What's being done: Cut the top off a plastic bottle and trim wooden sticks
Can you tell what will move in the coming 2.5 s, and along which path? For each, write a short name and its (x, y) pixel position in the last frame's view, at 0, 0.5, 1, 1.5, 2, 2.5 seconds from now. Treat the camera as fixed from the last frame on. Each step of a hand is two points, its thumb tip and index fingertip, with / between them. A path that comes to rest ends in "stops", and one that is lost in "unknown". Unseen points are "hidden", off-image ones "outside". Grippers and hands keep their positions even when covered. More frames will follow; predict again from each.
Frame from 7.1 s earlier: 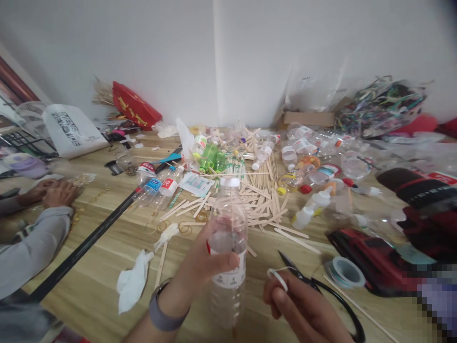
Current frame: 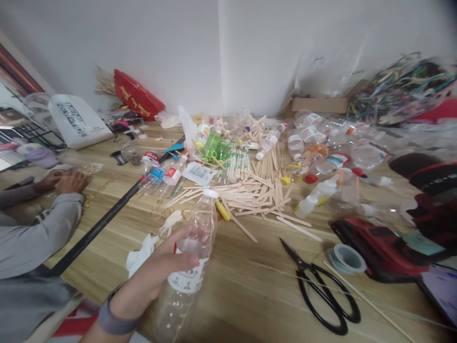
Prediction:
clear plastic bottle with red-and-white label and stick axle: (187, 267) (201, 265) (242, 272) (231, 263) (241, 254) (236, 256)
white plastic ring on a string: hidden hidden (317, 291) (308, 262) hidden hidden
left hand: (200, 257)/(204, 231) (215, 257)/(215, 230) (260, 296)/(259, 253) (249, 260)/(246, 231) (248, 260)/(253, 228) (238, 260)/(251, 230)

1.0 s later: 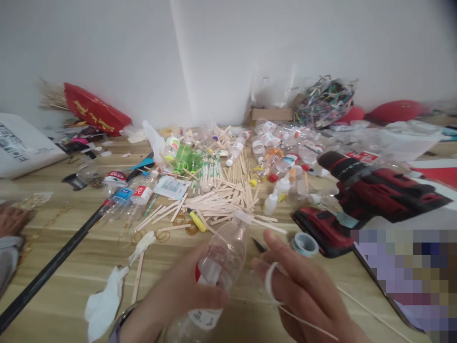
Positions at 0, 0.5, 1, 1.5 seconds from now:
clear plastic bottle with red-and-white label and stick axle: (214, 284) (198, 279) (208, 266) (203, 270)
white plastic ring on a string: (273, 283) (273, 256) hidden hidden
left hand: (231, 304)/(230, 259) (212, 271)/(214, 241) (211, 272)/(220, 236) (202, 274)/(218, 238)
right hand: (271, 275)/(258, 273) (272, 264)/(271, 265) (246, 280)/(239, 246) (242, 274)/(228, 275)

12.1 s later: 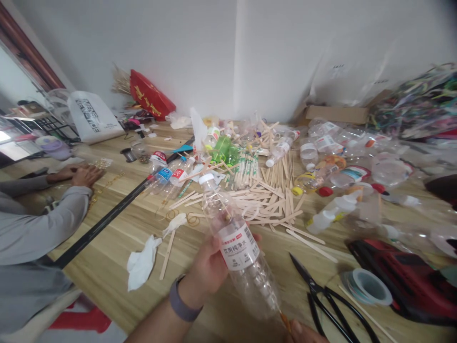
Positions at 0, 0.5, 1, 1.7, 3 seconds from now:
clear plastic bottle with red-and-white label and stick axle: (240, 250) (240, 253) (244, 246) (254, 278) (215, 280)
left hand: (218, 236)/(233, 214) (210, 247)/(256, 231) (236, 236)/(259, 246) (252, 281)/(266, 282) (210, 296)/(226, 280)

